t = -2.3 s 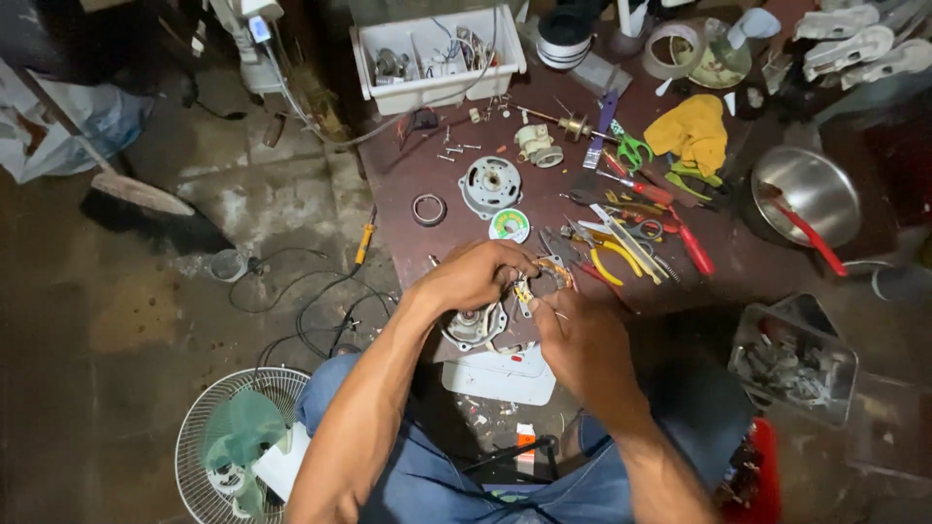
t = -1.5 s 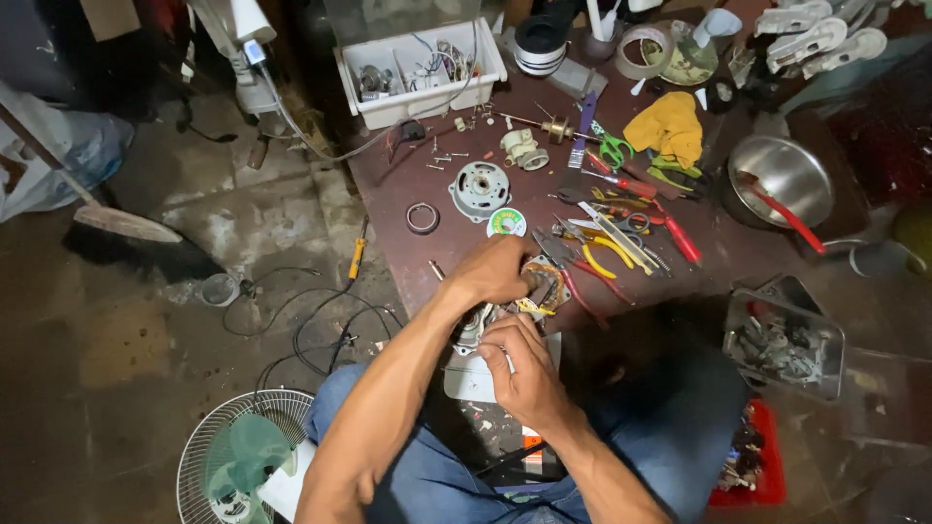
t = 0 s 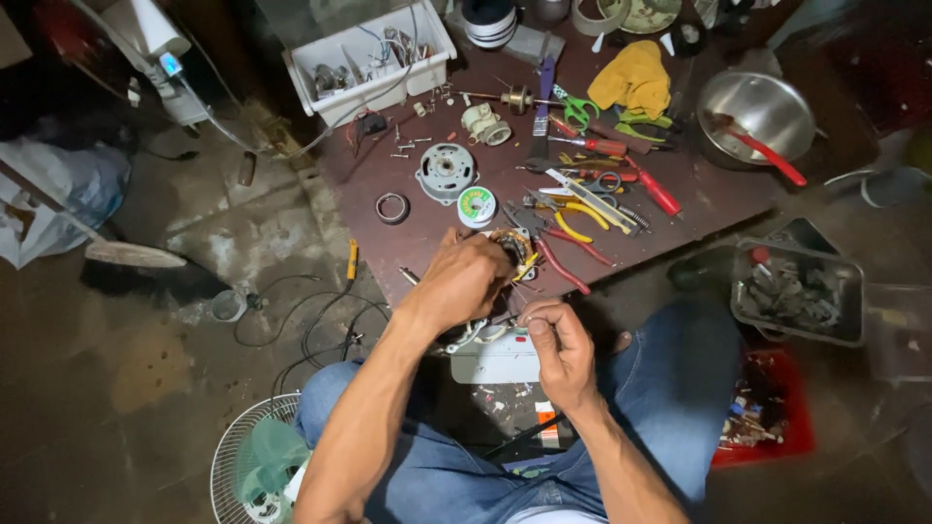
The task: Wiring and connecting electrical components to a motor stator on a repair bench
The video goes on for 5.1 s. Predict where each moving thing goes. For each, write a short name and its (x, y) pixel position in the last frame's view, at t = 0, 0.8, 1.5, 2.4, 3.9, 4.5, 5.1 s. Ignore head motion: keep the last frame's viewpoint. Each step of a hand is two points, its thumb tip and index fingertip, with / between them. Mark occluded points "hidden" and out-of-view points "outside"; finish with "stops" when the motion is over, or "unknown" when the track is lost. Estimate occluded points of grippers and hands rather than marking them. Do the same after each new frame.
thin white tying string: (518, 298) (517, 301) (519, 296) (514, 257) (497, 262) stops
left hand: (495, 290)/(501, 287) (501, 290)/(497, 289) (497, 295)/(503, 280) (496, 259)/(484, 258) (496, 249)/(486, 248) stops
right hand: (536, 319)/(527, 327) (539, 321)/(530, 324) (543, 316)/(542, 310) (542, 277)/(541, 274) (513, 274)/(514, 274) (507, 276)/(504, 275) (506, 275)/(505, 274)

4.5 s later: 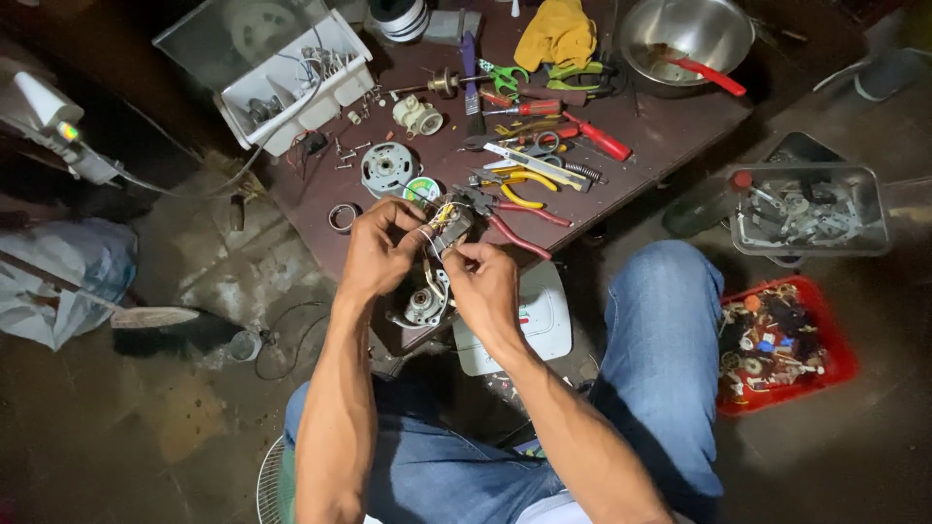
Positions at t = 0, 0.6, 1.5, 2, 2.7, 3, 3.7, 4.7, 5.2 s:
left hand: (432, 230)/(418, 231) (434, 228)/(418, 228) (433, 230)/(419, 232) (431, 231)/(418, 234) (430, 234)/(418, 236) (431, 236)/(417, 237) (430, 240)/(419, 238) (436, 249)/(425, 249) (437, 250)/(425, 249)
right hand: (447, 257)/(449, 258) (446, 257)/(449, 257) (443, 261)/(443, 259) (457, 255)/(456, 257) (445, 238)/(451, 228) (455, 250)/(454, 247) (453, 257)/(458, 259) (461, 250)/(462, 253) (463, 248)/(460, 255)

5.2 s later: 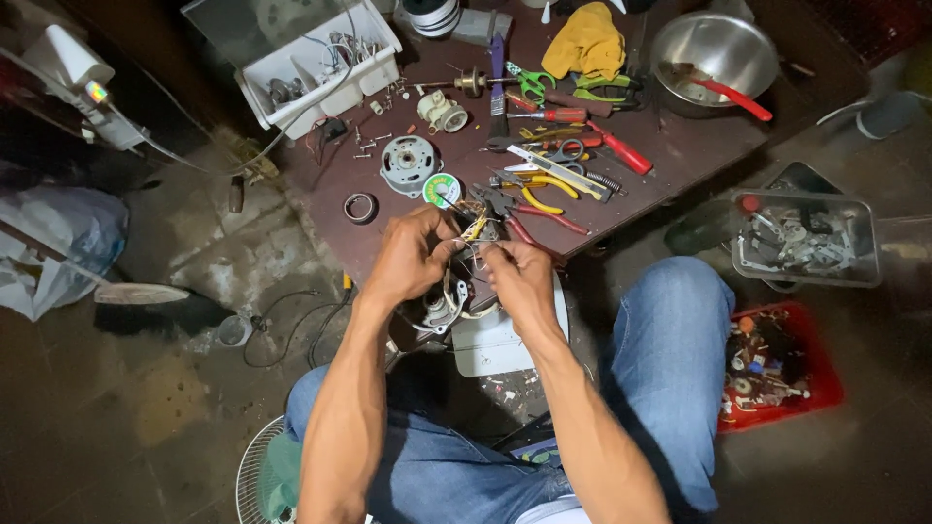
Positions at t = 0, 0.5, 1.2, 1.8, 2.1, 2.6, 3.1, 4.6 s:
copper-wound motor stator: (473, 229) (473, 228) (480, 229) (478, 224) (479, 224) (479, 225) (479, 217) (467, 200)
thin white tying string: (472, 247) (470, 253) (473, 253) (481, 257) (479, 258) (485, 255) (483, 253) (475, 217)
left hand: (459, 248)/(448, 246) (460, 248)/(448, 244) (464, 261)/(460, 257) (468, 265)/(467, 259) (468, 265)/(467, 258) (467, 265)/(468, 257) (470, 254)/(468, 255) (456, 229)/(455, 248)
right hand: (485, 249)/(479, 256) (476, 250)/(474, 256) (483, 259)/(485, 255) (480, 268)/(486, 262) (482, 266)/(483, 264) (489, 260)/(487, 260) (487, 261)/(487, 258) (534, 244)/(530, 232)

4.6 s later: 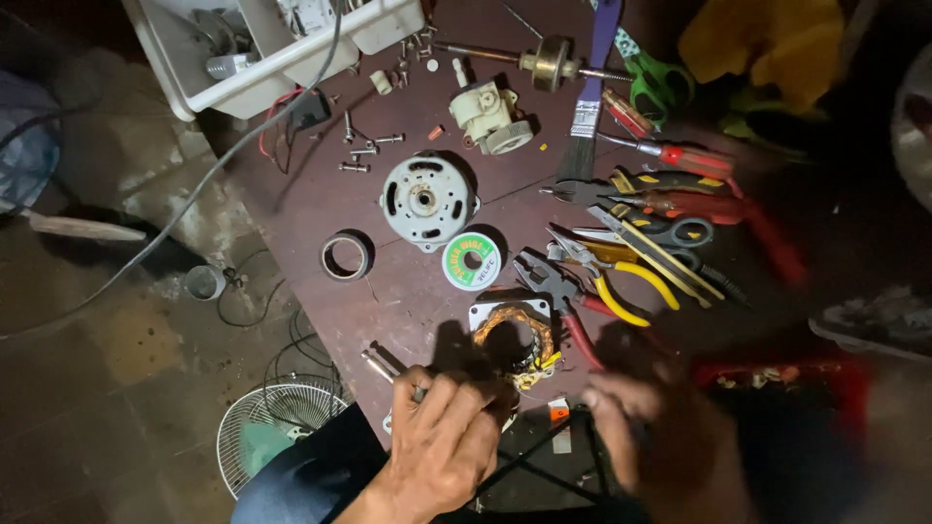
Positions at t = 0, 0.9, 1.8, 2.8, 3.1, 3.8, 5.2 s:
copper-wound motor stator: (511, 336) (494, 359) (505, 358) (511, 363) (511, 372) (515, 367) (519, 392)
thin white tying string: (521, 377) (494, 381) (506, 362) (538, 417) (528, 408) (527, 407) (521, 422)
left hand: (489, 405)/(482, 428) (479, 419)/(475, 460) (469, 423)/(477, 441) (495, 418)/(485, 435) (489, 419)/(483, 443) (500, 447)/(492, 431) (502, 454)/(495, 464)
right hand: (600, 408)/(599, 393) (526, 355)/(532, 394) (497, 338)/(504, 328) (573, 464)/(559, 441) (581, 437)/(565, 419) (572, 421)/(556, 424) (522, 430)/(515, 422)

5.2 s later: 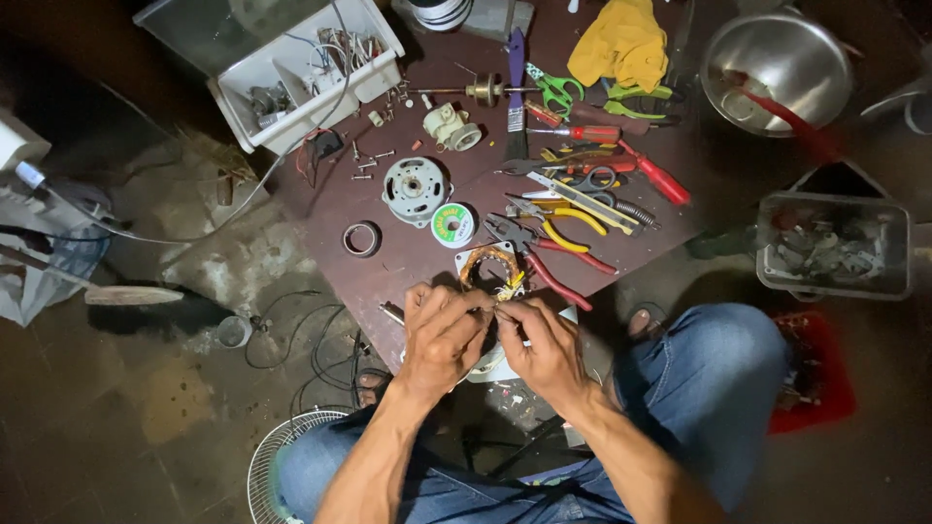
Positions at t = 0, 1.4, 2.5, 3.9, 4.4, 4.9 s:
thin white tying string: (498, 300) (511, 316) (496, 307) (494, 314) (497, 317) (503, 329)
right hand: (502, 313)/(495, 306) (524, 325)/(516, 320) (506, 309)/(505, 296) (490, 330)/(494, 308) (501, 335)/(502, 319) (515, 357)/(507, 336)

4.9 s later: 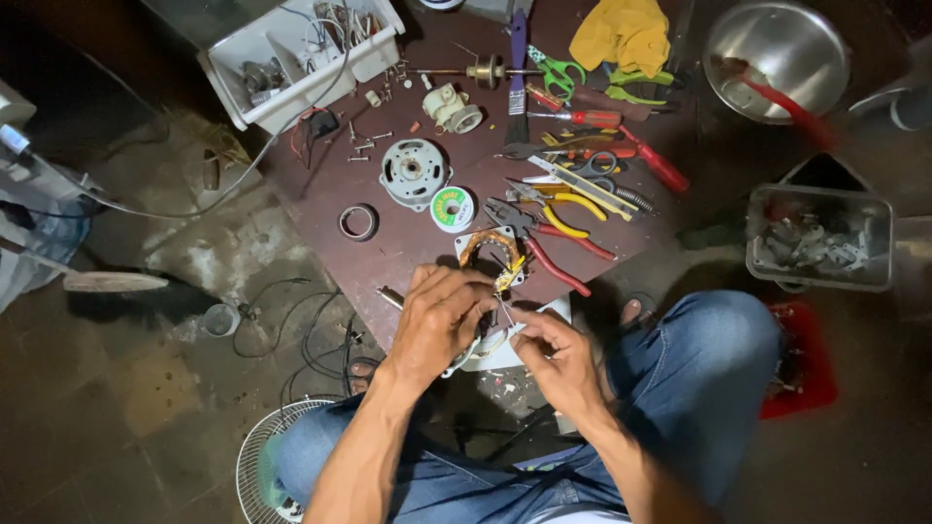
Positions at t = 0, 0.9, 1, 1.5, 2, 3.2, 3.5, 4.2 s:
thin white tying string: (505, 310) (501, 302) (507, 304) (503, 311) (503, 301) stops
left hand: (499, 300)/(492, 302) (490, 291)/(499, 288) (496, 295)/(500, 286) (498, 287)/(494, 287) (490, 294)/(496, 293) (470, 305)/(485, 295) (497, 299)/(496, 293) (495, 300)/(484, 313)
right hand: (516, 339)/(508, 317) (491, 340)/(483, 332) (498, 333)/(489, 331) (526, 332)/(517, 330) (525, 313)/(516, 311) (505, 305)/(500, 302) (505, 299)/(495, 305) (505, 313)/(498, 321)

